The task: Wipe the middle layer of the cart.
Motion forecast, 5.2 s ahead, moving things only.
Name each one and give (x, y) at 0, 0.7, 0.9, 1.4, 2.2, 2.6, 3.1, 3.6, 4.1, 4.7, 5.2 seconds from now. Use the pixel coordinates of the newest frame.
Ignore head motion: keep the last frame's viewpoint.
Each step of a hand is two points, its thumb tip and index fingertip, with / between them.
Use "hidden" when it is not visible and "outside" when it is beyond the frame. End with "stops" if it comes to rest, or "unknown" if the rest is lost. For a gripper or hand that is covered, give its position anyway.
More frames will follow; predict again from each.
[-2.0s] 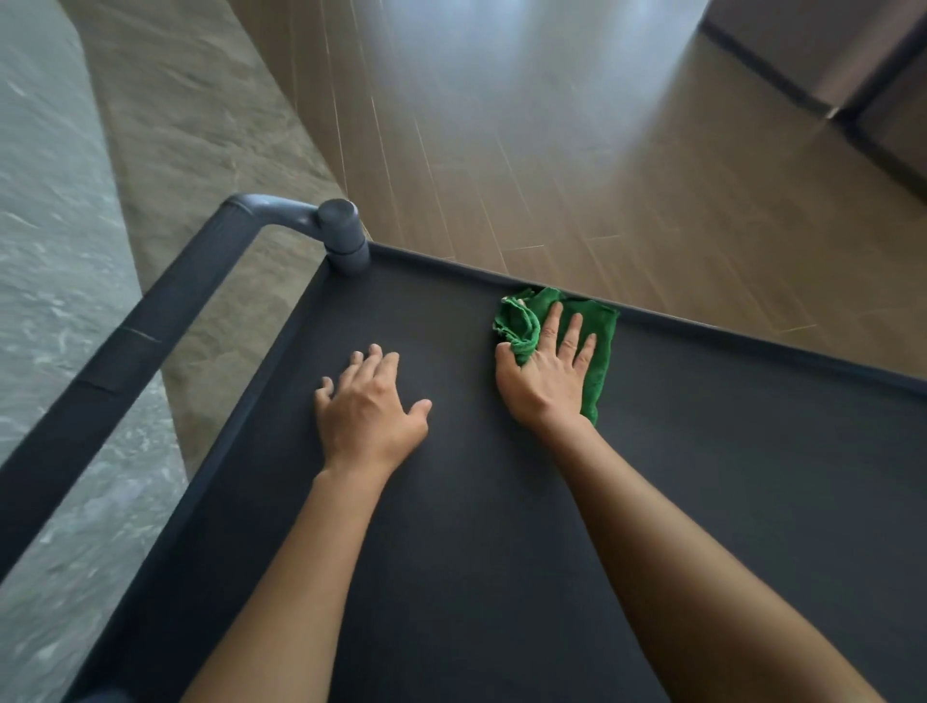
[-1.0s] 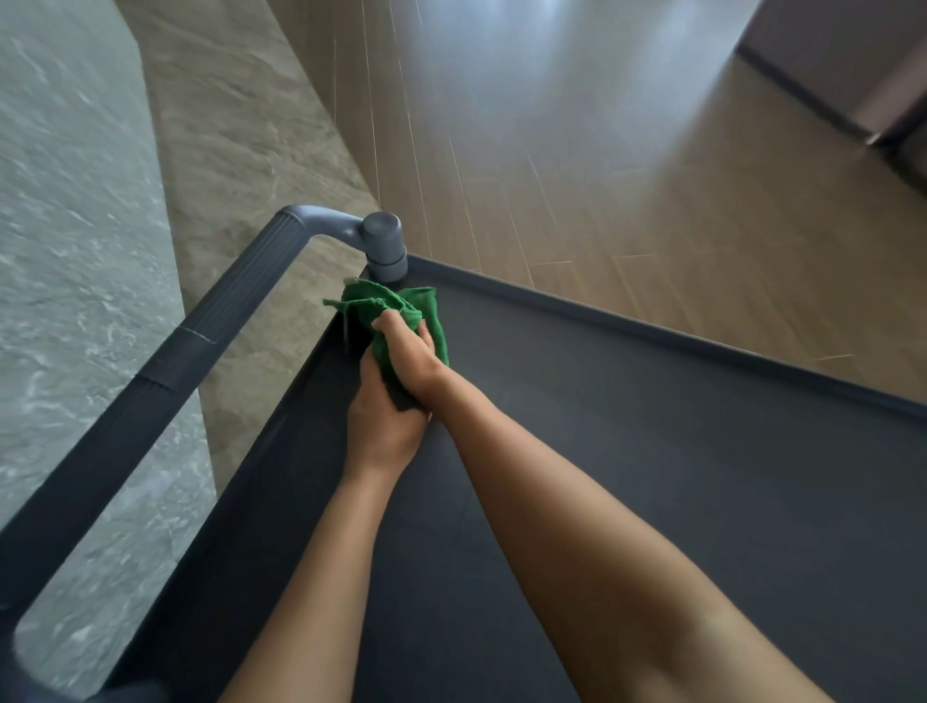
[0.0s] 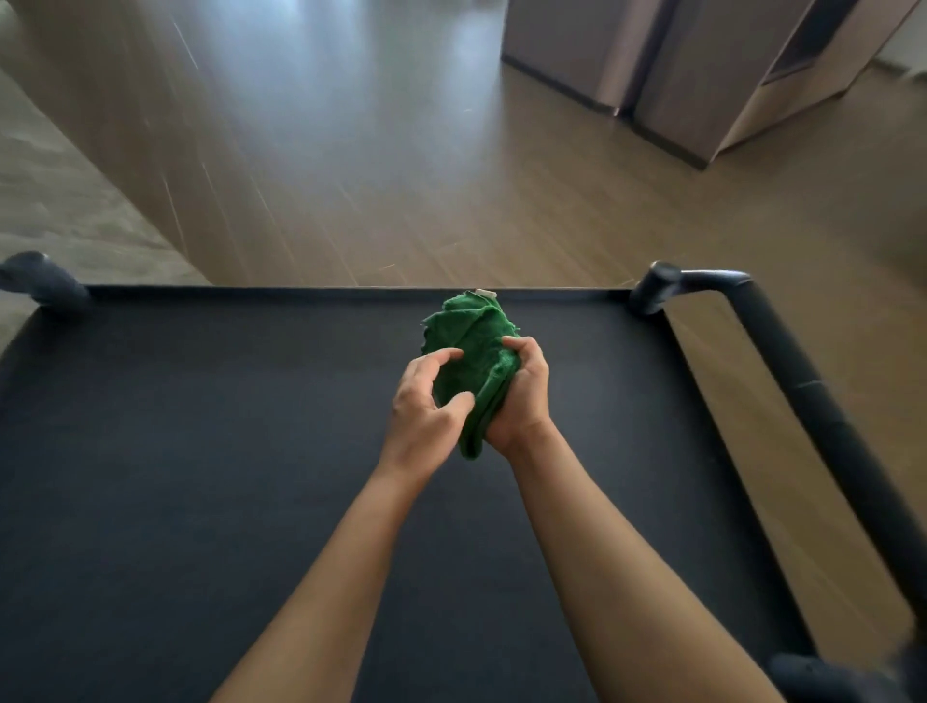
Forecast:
green cleaning cloth: (471, 359) (699, 382) (745, 361) (629, 393) (494, 390) (441, 395) (443, 393) (389, 394) (268, 393) (131, 392) (32, 393)
left hand: (472, 398)/(473, 353) (622, 404)/(625, 374) (631, 412)/(640, 382) (524, 412)/(533, 381) (384, 403)/(390, 377) (331, 411)/(340, 386) (307, 415)/(313, 385) (249, 404)/(255, 373) (148, 403)/(147, 373) (11, 413)/(19, 388) outside
right hand: (507, 343)/(459, 339) (718, 363)/(681, 352) (736, 353)/(718, 350) (593, 387)/(628, 361) (440, 395)/(486, 351) (390, 401)/(437, 358) (391, 401)/(440, 359) (333, 398)/(389, 358) (211, 400)/(272, 356) (60, 401)/(133, 358) outside

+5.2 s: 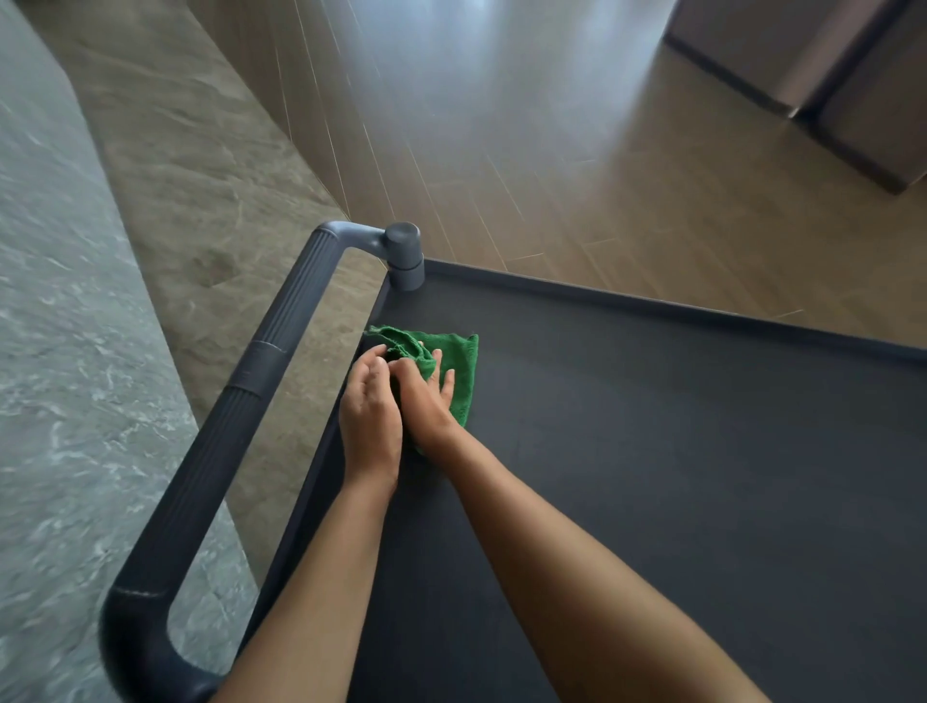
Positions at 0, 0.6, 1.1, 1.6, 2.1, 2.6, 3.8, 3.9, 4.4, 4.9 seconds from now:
green cleaning cloth: (429, 370) (514, 376) (897, 491) outside outside outside (864, 543) (863, 543) (859, 535) (798, 523)
left hand: (375, 361)/(391, 343) (510, 369)/(520, 347) (889, 491)/(918, 460) outside outside outside (723, 486)/(726, 474) (726, 491)/(726, 476) (712, 480)/(702, 454) (632, 456)/(625, 428)
right hand: (387, 364)/(373, 372) (545, 360)/(504, 354) outside/(869, 453) outside outside outside (767, 519)/(864, 498) (770, 520)/(857, 497) (769, 520)/(847, 484) (711, 508)/(794, 475)

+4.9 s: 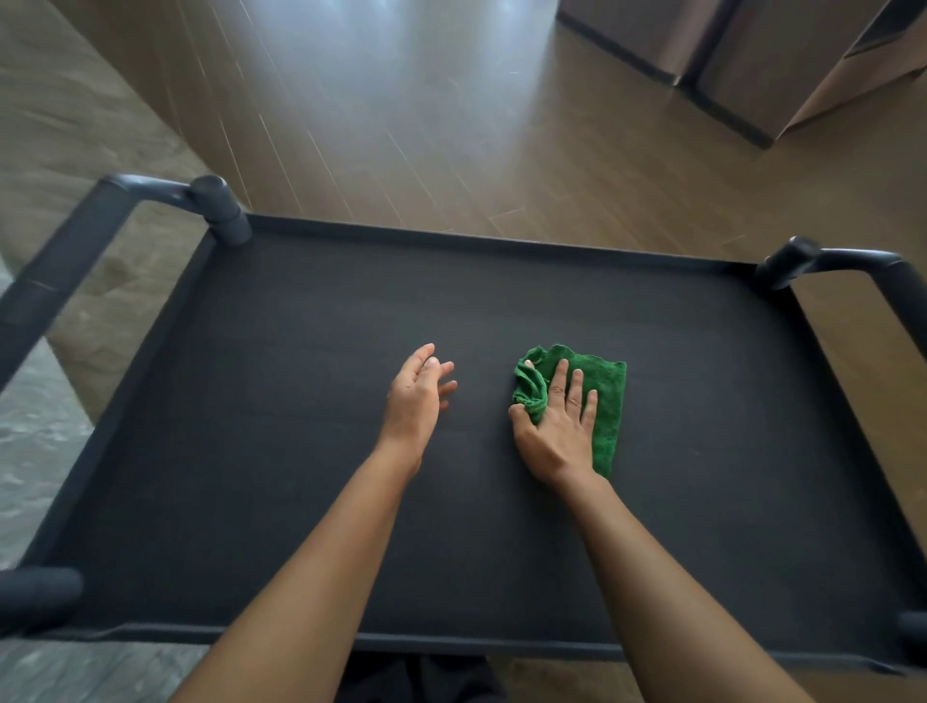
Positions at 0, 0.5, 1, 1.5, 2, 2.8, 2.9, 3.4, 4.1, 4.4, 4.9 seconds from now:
green cleaning cloth: (572, 399) (431, 389) (317, 378) (246, 376) (141, 380) (488, 410) (533, 422) (814, 484) (811, 488) (791, 489) (706, 479)
left hand: (429, 362)/(433, 343) (315, 361)/(324, 344) (228, 371)/(246, 356) (140, 381)/(159, 367) (96, 372)/(110, 350) (464, 412)/(466, 382) (526, 426)/(530, 398) (792, 479)/(812, 471) (737, 482)/(745, 473) (705, 476)/(710, 464) (626, 460)/(621, 439)
right hand: (513, 401)/(563, 359) (372, 401)/(404, 352) (261, 396)/(280, 339) (172, 386)/(213, 341) (134, 365)/(95, 376) (504, 387)/(455, 374) (563, 401)/(511, 387) (823, 463)/(780, 448) (769, 478)/(795, 446) (742, 480)/(780, 442) (647, 474)/(690, 427)

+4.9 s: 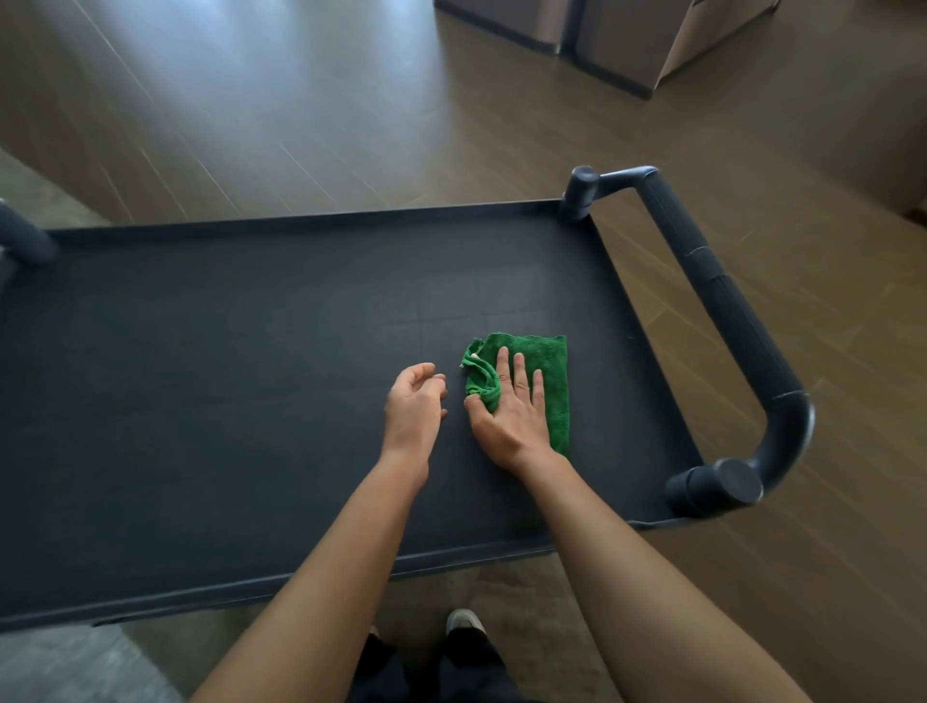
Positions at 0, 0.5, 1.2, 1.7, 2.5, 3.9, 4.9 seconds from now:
green cleaning cloth: (520, 387) (399, 399) (382, 402) (336, 404) (125, 415) (173, 400) (532, 436)
left hand: (432, 382)/(432, 367) (320, 387)/(320, 369) (289, 394)/(292, 377) (236, 402)/(244, 387) (5, 417)/(8, 404) (124, 392)/(122, 365) (494, 432)/(501, 404)
right hand: (466, 393)/(503, 345) (342, 410)/(383, 358) (324, 412)/(369, 360) (272, 412)/(324, 363) (40, 429)/(112, 381) (178, 366)/(130, 370) (551, 403)/(498, 396)

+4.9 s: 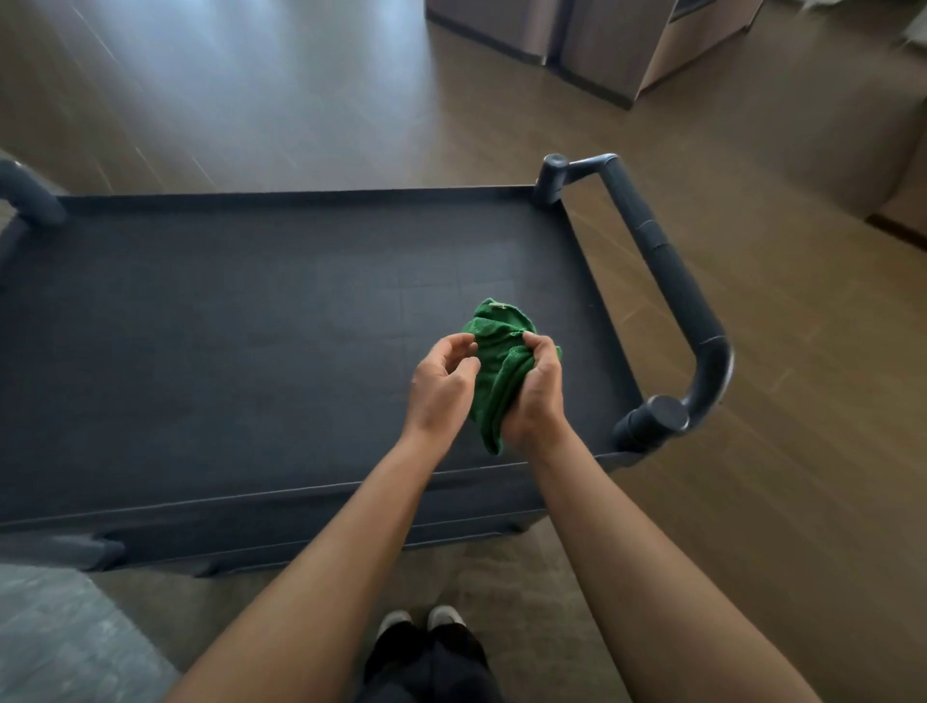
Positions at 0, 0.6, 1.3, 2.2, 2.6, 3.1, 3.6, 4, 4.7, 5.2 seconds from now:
green cleaning cloth: (504, 365) (624, 335) (551, 386) (351, 406) (303, 407) (303, 404) (167, 415) (40, 419) outside outside
left hand: (471, 361)/(478, 338) (536, 361)/(554, 355) (449, 362)/(463, 357) (249, 363)/(282, 368) (211, 364)/(249, 368) (182, 371)/(227, 373) (33, 384)/(92, 385) outside outside outside
right hand: (520, 335)/(476, 334) (629, 322)/(604, 314) (503, 389)/(538, 350) (286, 420)/(338, 362) (239, 423)/(280, 367) (229, 419)/(275, 366) (82, 426)/(153, 376) outside/(18, 388) outside outside

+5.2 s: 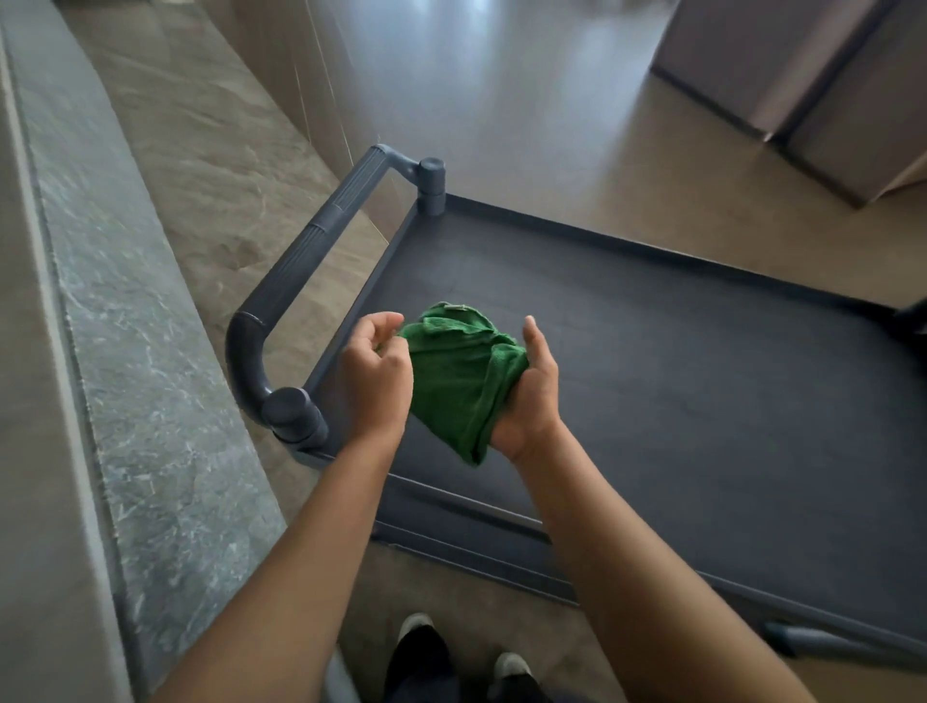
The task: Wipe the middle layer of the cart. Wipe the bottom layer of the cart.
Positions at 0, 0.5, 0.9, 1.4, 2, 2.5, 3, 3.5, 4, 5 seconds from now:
green cleaning cloth: (461, 377) (645, 478) (774, 566) (740, 583) (734, 631) (686, 609) (671, 668) (627, 658) (585, 565) (623, 553)
left hand: (391, 340)/(402, 317) (608, 458)/(603, 451) (729, 540)/(714, 525) (706, 521)/(674, 557) (645, 542)/(658, 552) (604, 603)/(614, 550) (607, 670)/(612, 654) (578, 642)/(584, 635) (553, 544)/(561, 544) (597, 536)/(602, 529)
right hand: (525, 317)/(444, 329) (711, 425)/(628, 430) (838, 511)/(747, 513) (770, 580)/(750, 563) (797, 582)/(780, 571) (772, 603)/(742, 572) (741, 627)/(748, 644) (679, 629)/(677, 633) (624, 557)/(619, 557) (657, 552)/(656, 541)

